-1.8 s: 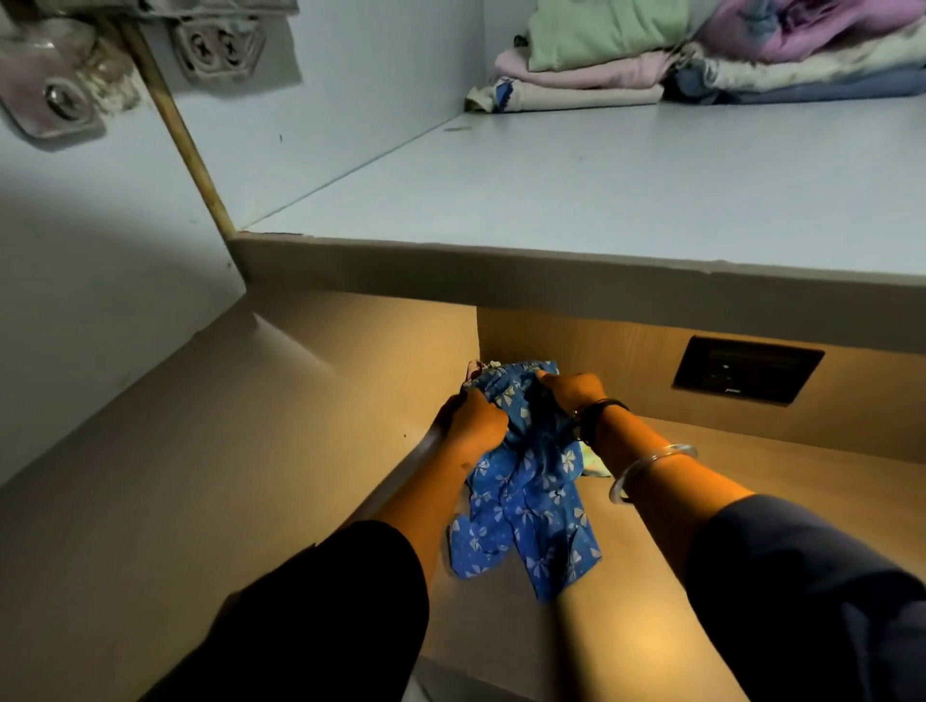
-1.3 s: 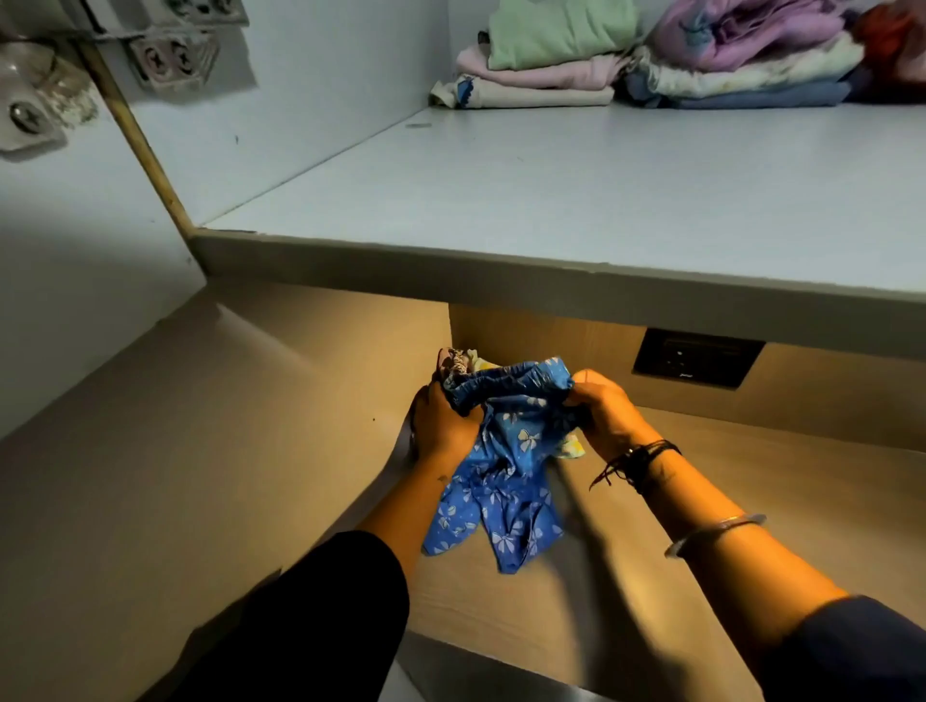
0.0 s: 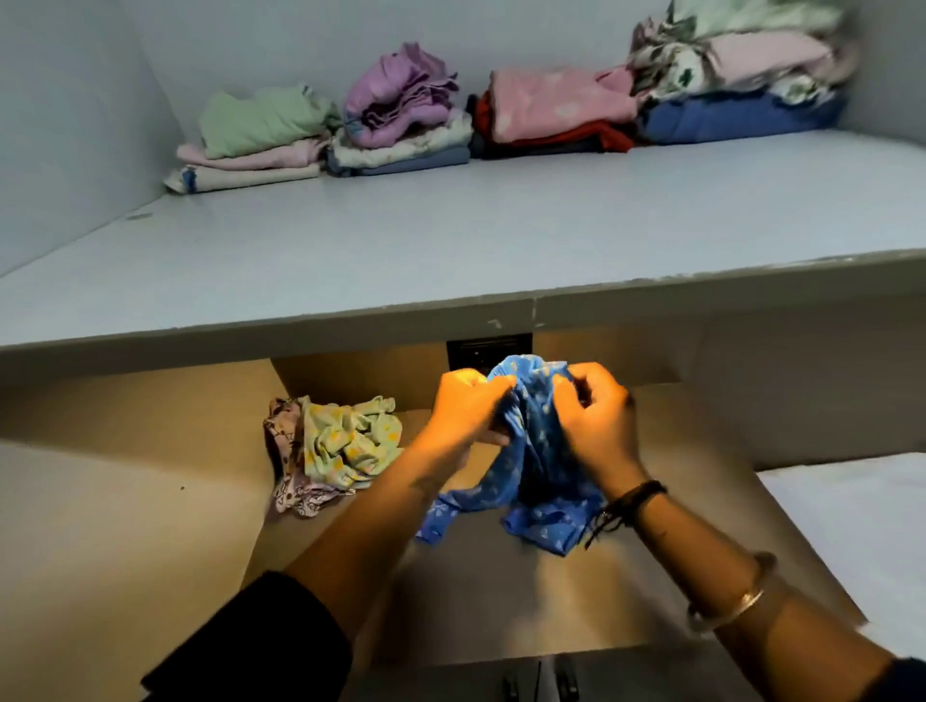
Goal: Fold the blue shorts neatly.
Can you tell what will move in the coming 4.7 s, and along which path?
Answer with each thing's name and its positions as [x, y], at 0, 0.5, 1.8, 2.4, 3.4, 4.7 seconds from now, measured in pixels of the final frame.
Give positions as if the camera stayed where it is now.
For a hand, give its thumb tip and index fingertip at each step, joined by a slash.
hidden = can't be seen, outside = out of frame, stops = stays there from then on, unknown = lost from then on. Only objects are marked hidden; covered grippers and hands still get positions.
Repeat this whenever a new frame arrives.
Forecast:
blue bow-print shorts: [527, 460] [524, 487] [467, 479] [528, 501] [531, 531] [607, 531]
left hand: [514, 382]/[504, 394] [522, 390]/[540, 395] [371, 350]/[386, 352] [386, 474]/[390, 476] [407, 510]/[406, 517] [576, 542]/[551, 542]
right hand: [558, 381]/[559, 389] [539, 415]/[533, 383] [542, 541]/[543, 538] [636, 498]/[647, 497] [505, 608]/[504, 542] [611, 579]/[601, 523]

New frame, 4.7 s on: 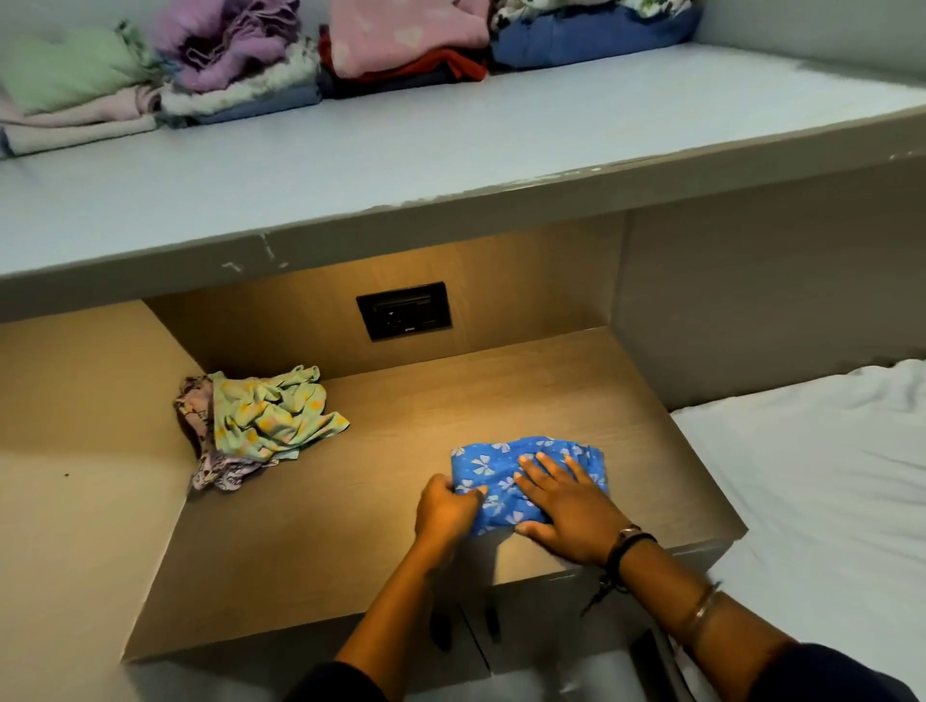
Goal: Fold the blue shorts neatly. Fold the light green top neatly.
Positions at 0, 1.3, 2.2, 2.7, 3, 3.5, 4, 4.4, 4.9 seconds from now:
blue bow-print shorts: [518, 475] [551, 464] [585, 453] [616, 449] [628, 463] [630, 462] [614, 465] stops
left hand: [488, 488]/[465, 490] [520, 442]/[505, 450] [572, 452]/[540, 444] [594, 452]/[573, 423] [628, 492]/[612, 445] [637, 484]/[610, 439] [434, 433]/[413, 406] [243, 439]/[203, 406] [200, 407]/[209, 403]
right hand: [519, 518]/[514, 468] [528, 514]/[528, 497] [589, 448]/[626, 410] [609, 472]/[637, 441] [634, 479]/[647, 443] [641, 478]/[646, 439] [542, 429]/[557, 403] [288, 442]/[310, 390] [308, 356]/[304, 364]

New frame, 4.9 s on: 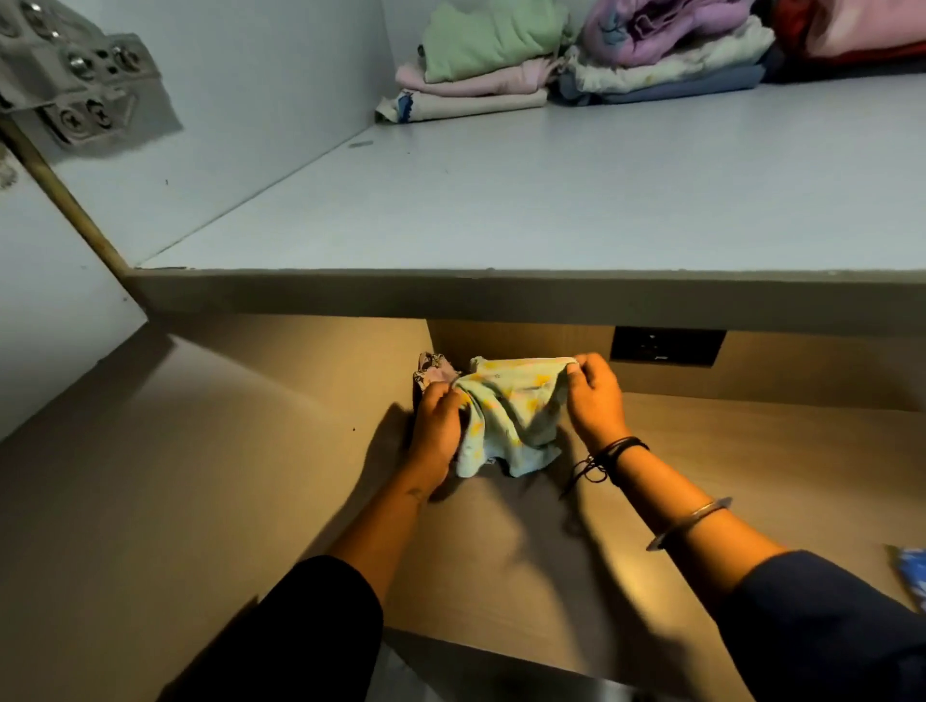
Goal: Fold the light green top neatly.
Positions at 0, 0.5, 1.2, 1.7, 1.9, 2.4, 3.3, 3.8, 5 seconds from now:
light green star-print top: [511, 412] [638, 478] [655, 567] [647, 588] [648, 595] [662, 583] [701, 494] [702, 509] [750, 498]
left hand: [458, 392]/[467, 391] [562, 389]/[568, 383] [594, 512]/[574, 499] [599, 506]/[605, 494] [662, 498]/[704, 470] [720, 522]/[693, 503] [640, 453]/[646, 422] [657, 467]/[642, 460] [615, 424]/[621, 421]
right hand: [573, 367]/[570, 376] [725, 377]/[738, 394] [758, 544]/[757, 524] [766, 582]/[766, 567] [736, 566]/[759, 563] [830, 517]/[821, 503] [826, 391]/[809, 342] [859, 432]/[839, 412] outside

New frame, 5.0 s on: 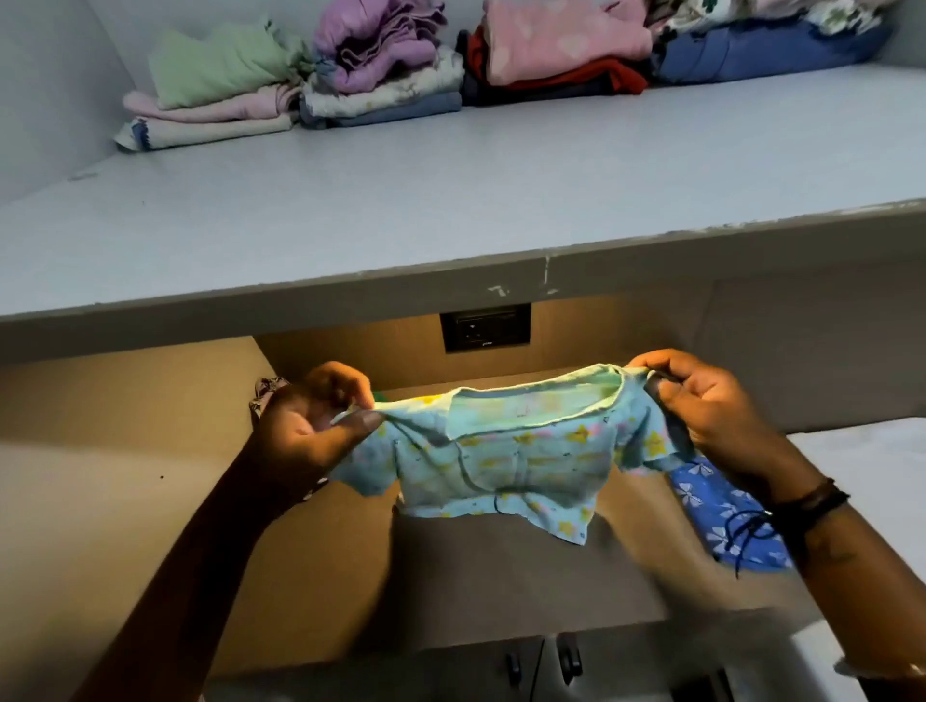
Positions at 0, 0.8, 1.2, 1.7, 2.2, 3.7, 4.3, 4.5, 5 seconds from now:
light green star-print top: [506, 452] [502, 526] [506, 520] [513, 543] [501, 559] [503, 493] [504, 496] [510, 503] [512, 513]
left hand: [376, 415]/[373, 411] [428, 476]/[420, 469] [476, 662]/[432, 574] [392, 674]/[415, 653] [411, 677]/[399, 675] [485, 544]/[473, 493] [419, 577]/[441, 510] [433, 583]/[451, 539] [444, 570]/[448, 537]
right hand: [642, 379]/[623, 375] [567, 474]/[564, 443] [595, 629]/[593, 602] [658, 675]/[635, 651] [600, 641]/[614, 657] [531, 544]/[531, 478] [597, 539]/[568, 500] [609, 552]/[577, 507] [555, 581]/[545, 518]

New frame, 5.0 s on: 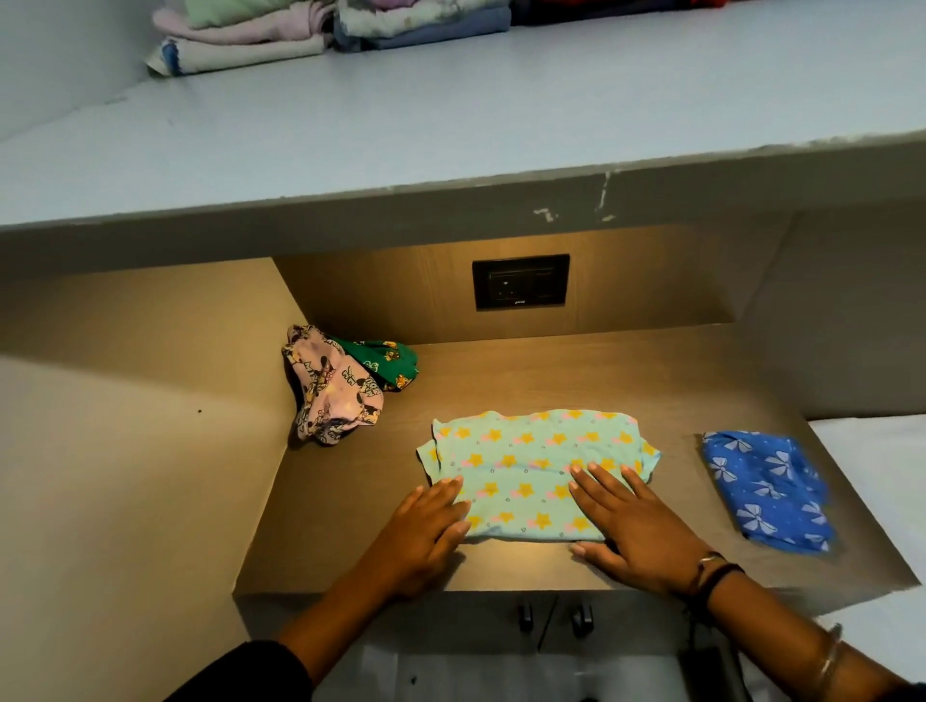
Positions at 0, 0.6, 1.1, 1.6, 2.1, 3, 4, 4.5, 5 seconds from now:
light green star-print top: [535, 473] [541, 477] [558, 480] [600, 500] [583, 520] [588, 489] [597, 504] [782, 473] [808, 472]
left hand: [465, 521]/[470, 492] [445, 465]/[439, 466] [570, 413]/[560, 418] [586, 473]/[584, 466] [516, 616]/[553, 544] [551, 489]/[541, 498] [582, 510]/[583, 516] [746, 476]/[738, 469] [758, 479]/[770, 435]
right hand: [575, 543]/[569, 481] [462, 538]/[459, 529] [559, 497]/[567, 503] [613, 550]/[647, 511] [609, 626]/[582, 564] [610, 476]/[627, 481] [581, 501]/[595, 501] [778, 469]/[775, 459] [779, 481]/[768, 439]

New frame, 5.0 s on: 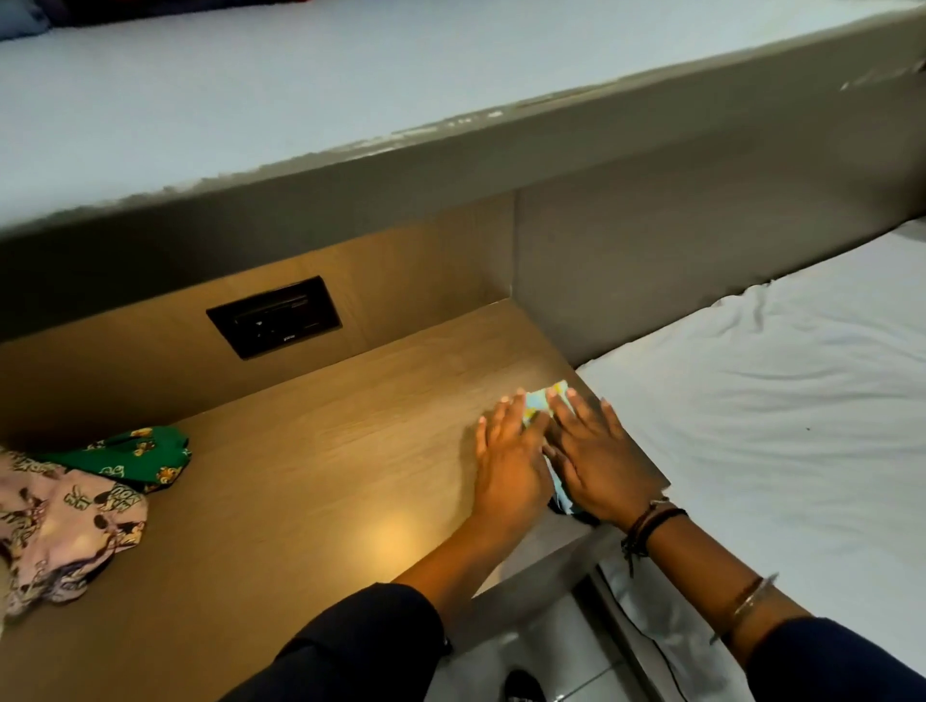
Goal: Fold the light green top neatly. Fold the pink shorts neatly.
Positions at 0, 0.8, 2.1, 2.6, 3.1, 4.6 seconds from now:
light green star-print top: [551, 441] [512, 459] stops
pink cartoon-print shorts: [61, 524] [61, 524] [189, 531] [228, 492] [263, 375] [361, 502]
left hand: [539, 447]/[539, 403] [269, 516]/[233, 468] [25, 419]/[35, 419] [57, 430]/[55, 437] [94, 365]/[95, 362] [299, 507]/[267, 481]
right hand: [552, 444]/[540, 406] [339, 458]/[347, 404] [86, 492]/[116, 483] [247, 442]/[270, 443] [300, 341]/[298, 338] [346, 546]/[360, 481]

